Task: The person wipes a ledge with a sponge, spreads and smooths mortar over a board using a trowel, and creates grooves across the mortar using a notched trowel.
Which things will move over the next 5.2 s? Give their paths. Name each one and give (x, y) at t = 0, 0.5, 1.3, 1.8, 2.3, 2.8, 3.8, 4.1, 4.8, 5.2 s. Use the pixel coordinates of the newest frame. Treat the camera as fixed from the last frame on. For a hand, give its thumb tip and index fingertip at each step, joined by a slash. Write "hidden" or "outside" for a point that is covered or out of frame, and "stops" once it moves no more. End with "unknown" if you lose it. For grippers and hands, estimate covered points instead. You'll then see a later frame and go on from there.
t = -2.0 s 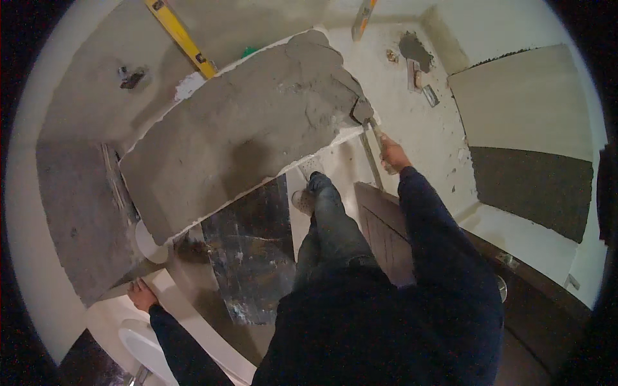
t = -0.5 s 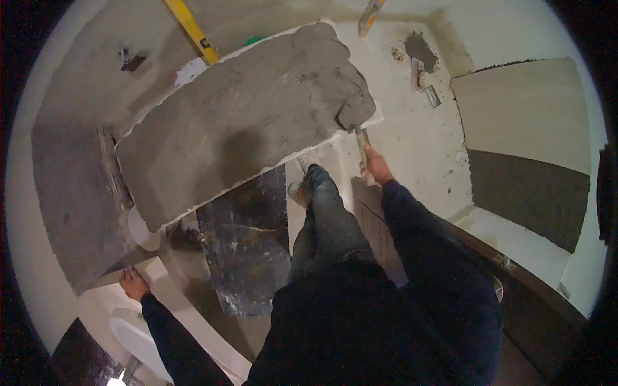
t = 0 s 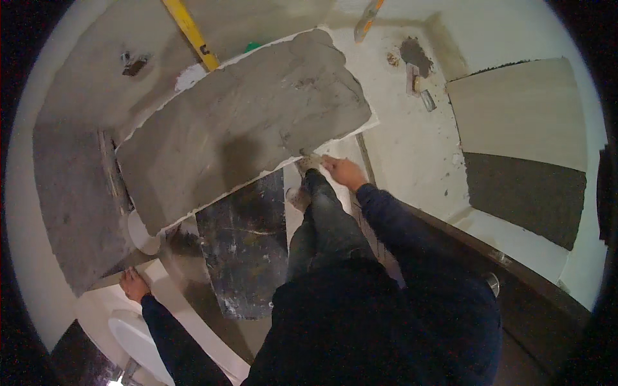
small trowel with wooden handle: (309, 155) (318, 122) (358, 135) (362, 121) (314, 96) (354, 99) (336, 57) (324, 60) (320, 60) (346, 31)
left hand: (132, 265)/(129, 266) (134, 265)/(130, 267) (135, 269)/(133, 271) (133, 266)/(126, 267) (140, 269)/(128, 277) (142, 271)/(129, 277) (145, 279)/(132, 283) stops
right hand: (329, 164)/(330, 155) (321, 142)/(323, 134) (342, 161)/(350, 159) (366, 132)/(358, 134) (326, 105)/(322, 110) (359, 106)/(360, 106) (345, 63)/(341, 75) (340, 64)/(336, 77) (330, 66)/(331, 74) (351, 40)/(354, 38)

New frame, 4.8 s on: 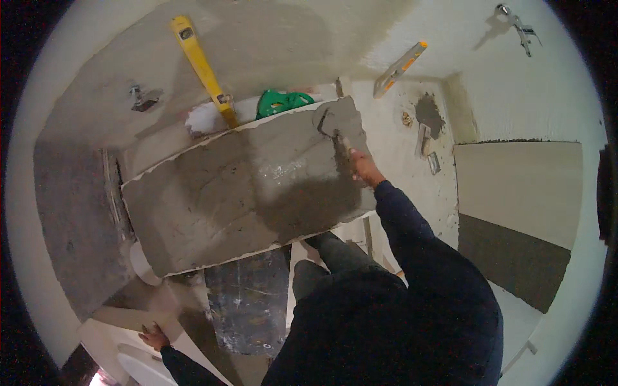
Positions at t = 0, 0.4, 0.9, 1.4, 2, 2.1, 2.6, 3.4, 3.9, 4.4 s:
small trowel with wooden handle: (342, 139) (374, 113) (332, 134) (356, 138) (266, 144) (245, 163) (325, 139) (213, 166) (279, 163) (271, 201)
right hand: (351, 150)/(349, 154) (377, 125)/(380, 122) (346, 143)/(345, 148) (354, 149)/(358, 149) (266, 174)/(267, 166) (259, 173)/(259, 170) (330, 157)/(332, 150) (218, 193)/(220, 182) (280, 182)/(282, 174) (275, 222)/(276, 208)

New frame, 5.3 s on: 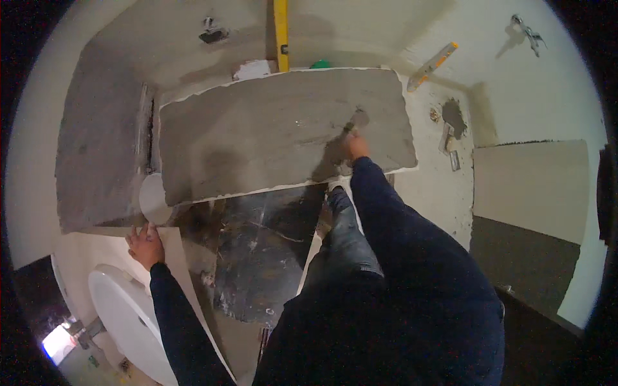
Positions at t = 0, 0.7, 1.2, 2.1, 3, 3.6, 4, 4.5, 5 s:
small trowel with wooden handle: (354, 128) (339, 169) (361, 178) (419, 172) (399, 179) (390, 144) (408, 177) (402, 142) (299, 169)
right hand: (349, 142)/(352, 139) (357, 180)/(356, 174) (364, 198)/(364, 189) (423, 185)/(425, 179) (407, 193)/(401, 196) (394, 154)/(395, 153) (398, 191)/(403, 187) (407, 155)/(397, 163) (312, 186)/(312, 181)

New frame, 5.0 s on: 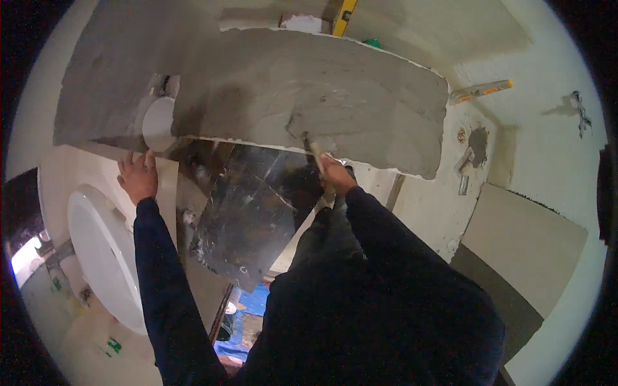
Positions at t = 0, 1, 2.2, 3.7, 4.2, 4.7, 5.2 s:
small trowel with wooden handle: (310, 143) (293, 151) (270, 102) (261, 74) (283, 112) (311, 63) (252, 40)
left hand: (149, 158)/(140, 158) (149, 156)/(142, 155) (137, 161)/(124, 161) (134, 174)/(127, 175) (134, 164)/(128, 165) (131, 182)/(125, 183) (138, 143)/(132, 141)
right hand: (319, 164)/(320, 158) (295, 177)/(298, 168) (280, 121)/(283, 120) (273, 75)/(277, 71) (300, 124)/(296, 115) (322, 74)/(326, 81) (264, 52)/(268, 48)

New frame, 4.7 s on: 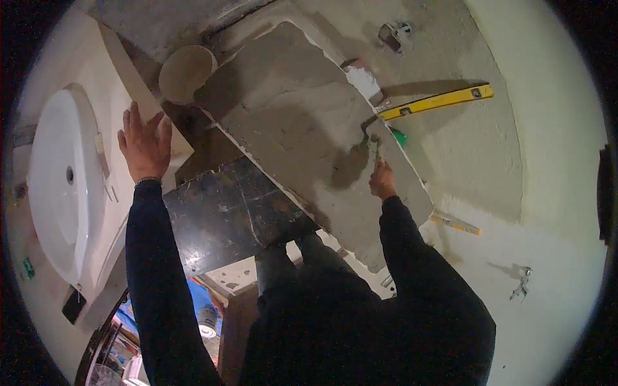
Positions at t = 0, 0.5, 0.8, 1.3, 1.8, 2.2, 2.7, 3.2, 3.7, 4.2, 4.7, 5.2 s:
small trowel with wooden handle: (378, 144) (360, 87) (380, 130) (376, 169) (313, 69) (298, 40) (300, 42) (263, 76) (242, 92) (251, 110) (313, 83) (268, 93)
left hand: (165, 122)/(156, 113) (207, 93)/(200, 81) (178, 112)/(171, 102) (160, 126)/(152, 118) (173, 122)/(165, 114) (175, 122)/(167, 114) (177, 117)/(170, 109) (180, 117)/(171, 109) (185, 110)/(176, 103) (177, 116)/(168, 109) (175, 115)/(167, 109) (167, 124)/(160, 117)
right hand: (378, 161)/(374, 165) (359, 107)/(364, 104) (379, 144)/(381, 138) (373, 176)/(365, 178) (313, 76)/(304, 81) (297, 47)/(297, 51) (306, 48)/(308, 44) (274, 93)/(272, 84) (252, 102)/(260, 104) (265, 112)/(265, 104) (320, 106)/(324, 102) (273, 109)/(277, 107)

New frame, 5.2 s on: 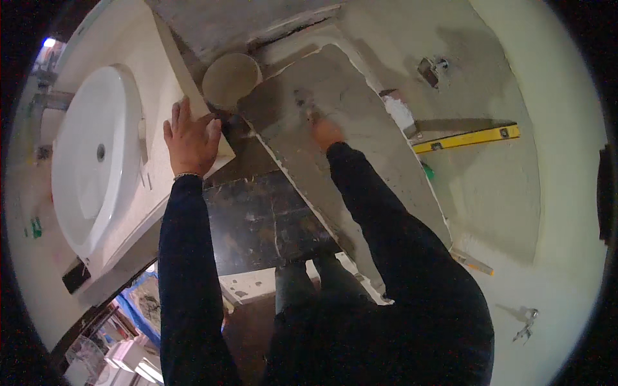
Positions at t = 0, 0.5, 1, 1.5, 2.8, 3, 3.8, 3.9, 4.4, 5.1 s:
small trowel with wooden handle: (310, 111) (352, 128) (356, 79) (400, 175) (363, 267) (360, 266) (367, 302) (375, 308) (356, 269) (371, 276)
left hand: (216, 123)/(208, 115) (215, 123)/(206, 116) (241, 115)/(233, 106) (232, 112)/(221, 101) (231, 100)/(212, 86) (223, 99)/(207, 89) (222, 88)/(206, 77) (224, 89)/(208, 77) (213, 92)/(195, 79) (217, 91)/(199, 81)
right hand: (313, 127)/(317, 127) (338, 153)/(344, 144) (342, 89)/(346, 88) (379, 180)/(383, 176) (347, 276)/(348, 275) (354, 287)/(353, 283) (353, 320)/(359, 317) (359, 321)/(365, 320) (342, 283)/(334, 279) (364, 291)/(361, 285)

